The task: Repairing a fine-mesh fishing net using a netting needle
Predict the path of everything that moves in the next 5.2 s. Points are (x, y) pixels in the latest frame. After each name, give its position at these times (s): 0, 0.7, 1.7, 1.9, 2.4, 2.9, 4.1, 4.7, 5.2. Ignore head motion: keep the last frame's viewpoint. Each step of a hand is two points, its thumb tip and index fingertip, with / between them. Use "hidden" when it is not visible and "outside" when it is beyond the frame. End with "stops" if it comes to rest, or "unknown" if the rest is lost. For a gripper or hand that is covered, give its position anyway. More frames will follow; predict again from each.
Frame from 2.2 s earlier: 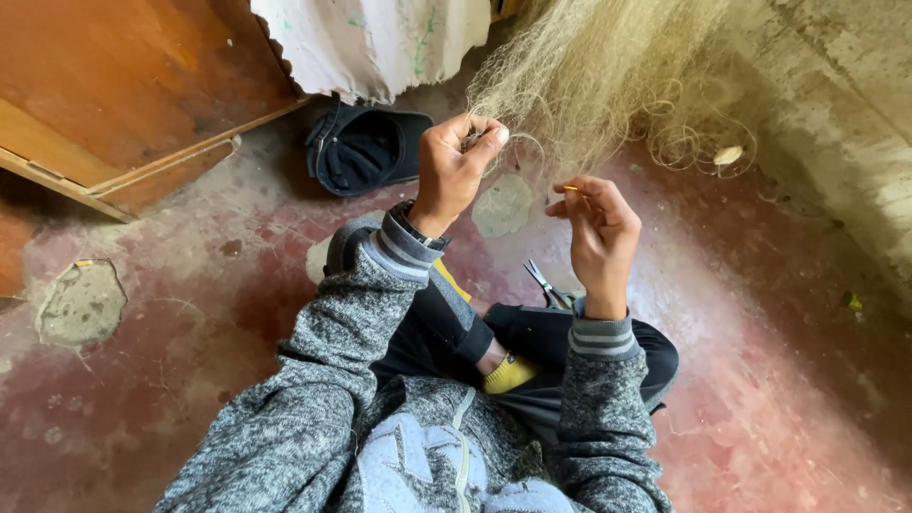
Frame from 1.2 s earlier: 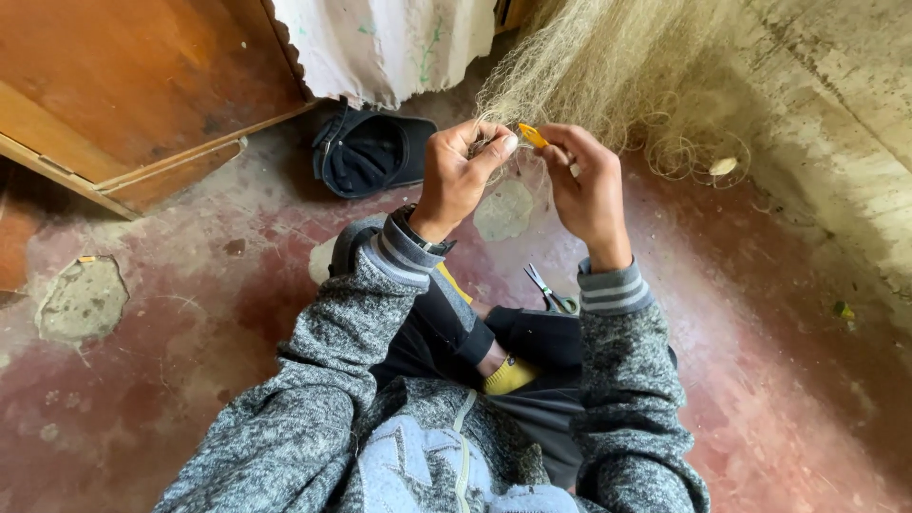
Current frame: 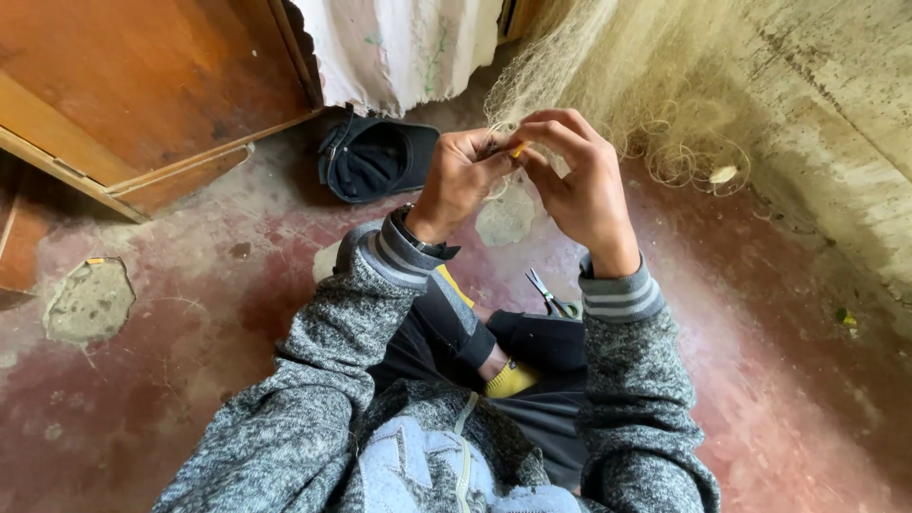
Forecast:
yellow netting needle: (519, 150) hidden (543, 147) (541, 142) (530, 136) (769, 224) (545, 136) (538, 130) (582, 136)
pale fine-mesh fishing net: (610, 63) (615, 65) (607, 65) (607, 61) (605, 61) (600, 78) (620, 83) (616, 82) (612, 77)
left hand: (530, 153)/(532, 155) (525, 153)/(527, 147) (526, 161)/(529, 153) (527, 160)/(530, 152) (529, 156)/(529, 151) (513, 147)/(515, 149) (505, 145)/(510, 137) (505, 137)/(507, 131) (502, 142)/(502, 136)
right hand: (519, 151)/(510, 139) (566, 162)/(542, 156) (544, 152)/(535, 145) (541, 149)/(544, 134) (542, 137)/(533, 125) (794, 210)/(782, 205) (519, 145)/(511, 133) (509, 142)/(510, 139) (555, 140)/(551, 140)

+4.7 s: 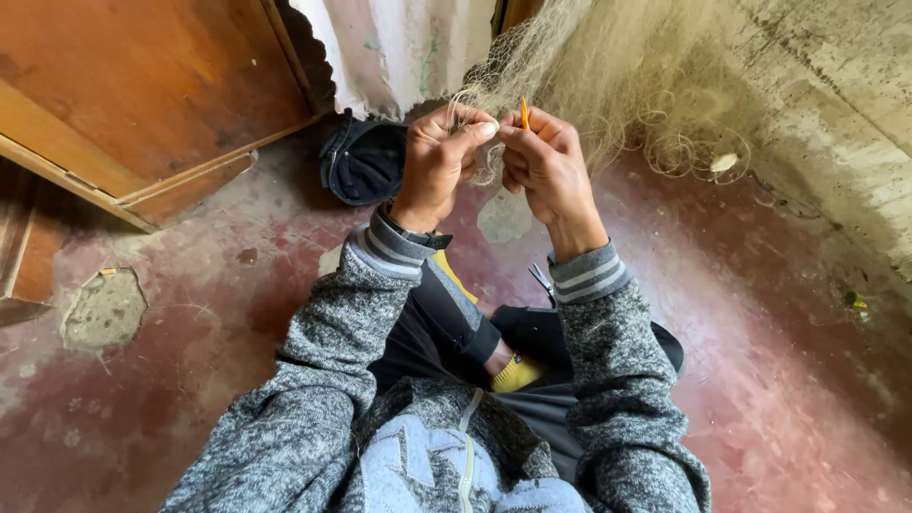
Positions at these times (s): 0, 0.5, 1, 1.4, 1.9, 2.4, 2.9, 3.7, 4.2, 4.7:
yellow netting needle: (524, 117) (567, 120) (606, 179) (585, 242) (529, 279) (497, 275) (499, 278) (524, 273) (517, 266) (498, 267)
left hand: (493, 126)/(495, 120) (491, 131)/(491, 125) (498, 132)/(497, 123) (500, 137)/(500, 128) (496, 143)/(499, 132) (496, 146)/(506, 143) (501, 153)/(509, 142) (495, 140)/(498, 137) (463, 134)/(465, 138) (456, 155)/(466, 152)
right hand: (497, 130)/(498, 127) (540, 125)/(538, 126) (582, 186)/(571, 179) (565, 239)/(548, 230) (522, 282)/(510, 270) (497, 277)/(485, 265) (498, 281)/(485, 266) (519, 274)/(504, 261) (512, 263)/(498, 242) (497, 266)/(482, 243)

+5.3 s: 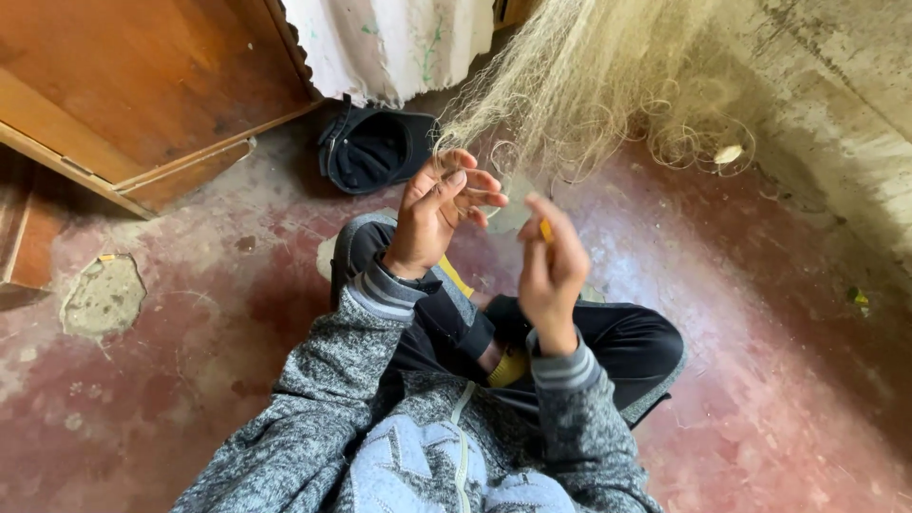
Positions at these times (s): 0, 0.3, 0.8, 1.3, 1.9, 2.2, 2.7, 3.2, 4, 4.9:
yellow netting needle: (546, 231) (541, 163) (588, 174) (587, 174) (591, 180) (595, 209) (513, 276) (509, 272) (536, 264) (595, 271)
pale fine-mesh fishing net: (587, 74) (605, 74) (623, 82) (601, 75) (604, 74) (603, 78) (597, 78) (596, 79) (593, 75) (590, 69)
left hand: (463, 173)/(473, 160) (479, 181)/(486, 178) (492, 178)/(515, 183) (466, 170)/(505, 166) (469, 183)/(506, 179) (466, 179)/(501, 171) (460, 184)/(498, 177) (446, 178)/(489, 171) (443, 183)/(487, 175) (437, 180)/(477, 166)
right hand: (538, 229)/(526, 197) (548, 169)/(541, 150) (584, 176)/(581, 169) (580, 175)/(580, 166) (581, 180)/(585, 168) (584, 211)/(579, 200) (503, 275)/(497, 261) (498, 267)/(494, 256) (541, 272)/(547, 248) (601, 287)/(624, 248)

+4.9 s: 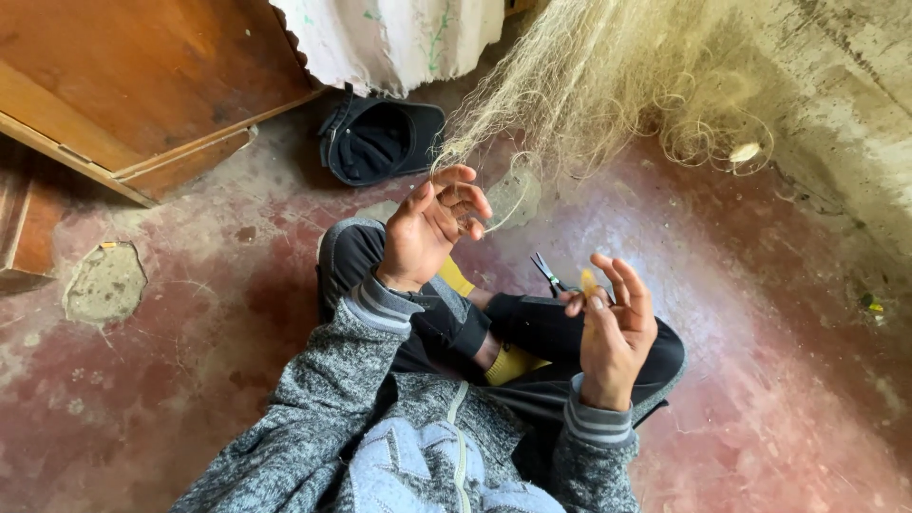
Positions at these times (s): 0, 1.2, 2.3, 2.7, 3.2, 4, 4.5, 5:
yellow netting needle: (590, 285) (679, 244) (518, 309) (512, 301) (532, 211) (512, 210) (468, 205) (479, 202)
pale fine-mesh fishing net: (591, 74) (613, 68) (613, 67) (604, 69) (592, 76) (591, 74) (592, 84) (595, 89)
left hand: (428, 186)/(471, 171) (457, 207)/(487, 180) (463, 215)/(492, 191) (459, 225)/(492, 194) (447, 221)/(486, 197) (449, 218)/(489, 194) (469, 234)/(482, 187) (471, 242)/(484, 189)
right hand: (595, 302)/(620, 262) (665, 243)/(669, 209) (504, 297)/(494, 276) (500, 291)/(493, 263) (539, 214)/(528, 187) (511, 205)/(502, 180) (487, 227)/(477, 202) (484, 218)/(485, 196)

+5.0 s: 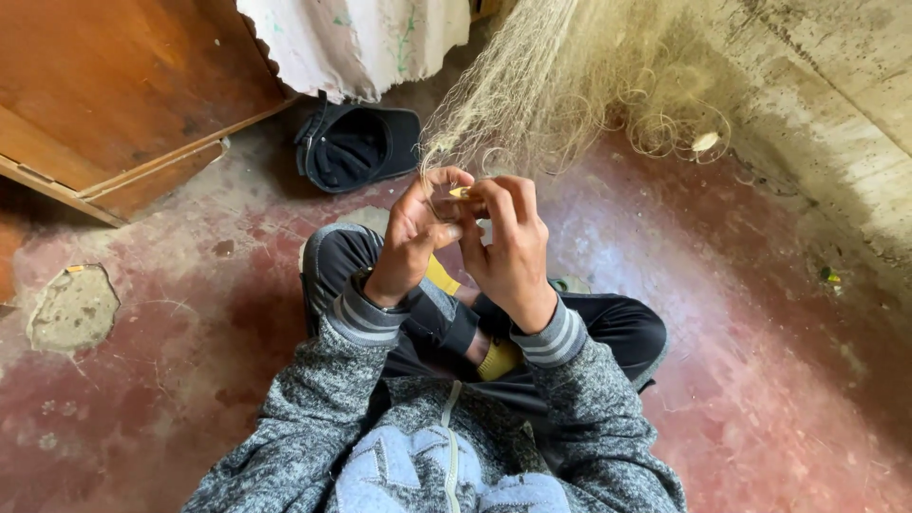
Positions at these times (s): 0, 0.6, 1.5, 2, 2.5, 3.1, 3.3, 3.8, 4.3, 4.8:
yellow netting needle: (463, 192) (510, 201) (586, 211) (520, 223) (483, 147) (486, 164) (462, 170) (636, 197) (529, 210) (515, 219)
pale fine-mesh fishing net: (567, 77) (561, 72) (569, 62) (566, 61) (565, 61) (571, 61) (570, 60) (561, 69) (555, 75) (549, 72)
left hand: (458, 232)/(467, 181) (449, 225)/(464, 185) (493, 180)/(469, 172) (451, 158)/(457, 162) (447, 148)/(451, 158) (455, 154)/(459, 161) (458, 154)/(462, 162) (449, 168)/(454, 153) (464, 169)/(470, 164) (448, 165)/(452, 162)
right hand: (469, 208)/(470, 186) (520, 208)/(513, 190) (613, 196)/(596, 183) (534, 217)/(509, 212) (492, 147)/(482, 137) (486, 155)/(491, 143) (475, 168)/(468, 157) (642, 195)/(649, 172) (517, 222)/(503, 204) (510, 224)/(494, 182)

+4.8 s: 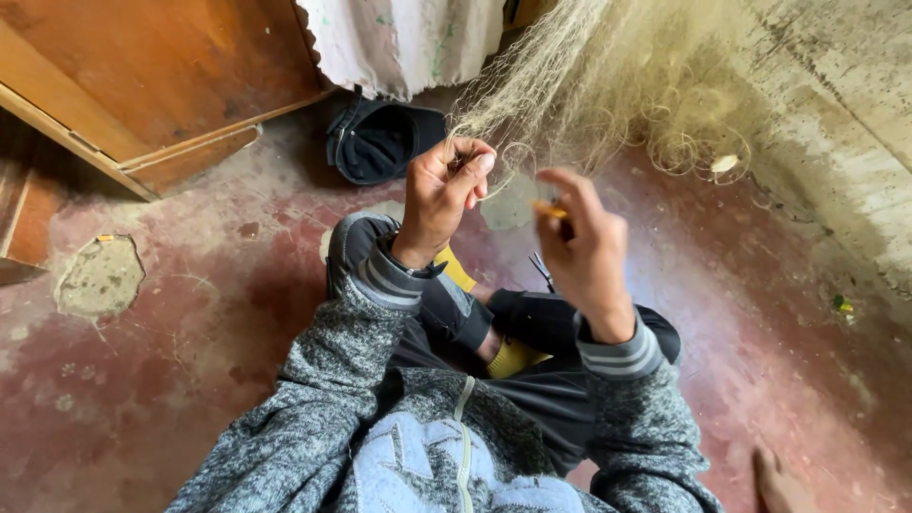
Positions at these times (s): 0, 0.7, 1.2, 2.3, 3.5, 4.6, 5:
yellow netting needle: (551, 212) (616, 132) (626, 120) (629, 64) (634, 118) (633, 159) (623, 205)
pale fine-mesh fishing net: (596, 74) (592, 70) (594, 69) (582, 75) (608, 71) (610, 75) (616, 73)
left hand: (489, 157)/(493, 155) (489, 156)/(493, 156) (491, 142)/(498, 143) (506, 131)/(508, 136) (493, 112)/(496, 115) (479, 120)/(487, 123) (473, 119)/(478, 115)
right hand: (545, 218)/(535, 174) (615, 126)/(601, 120) (627, 115)/(615, 106) (626, 52)/(618, 62) (625, 107)/(622, 110) (623, 148)/(619, 140) (607, 194)/(603, 187)

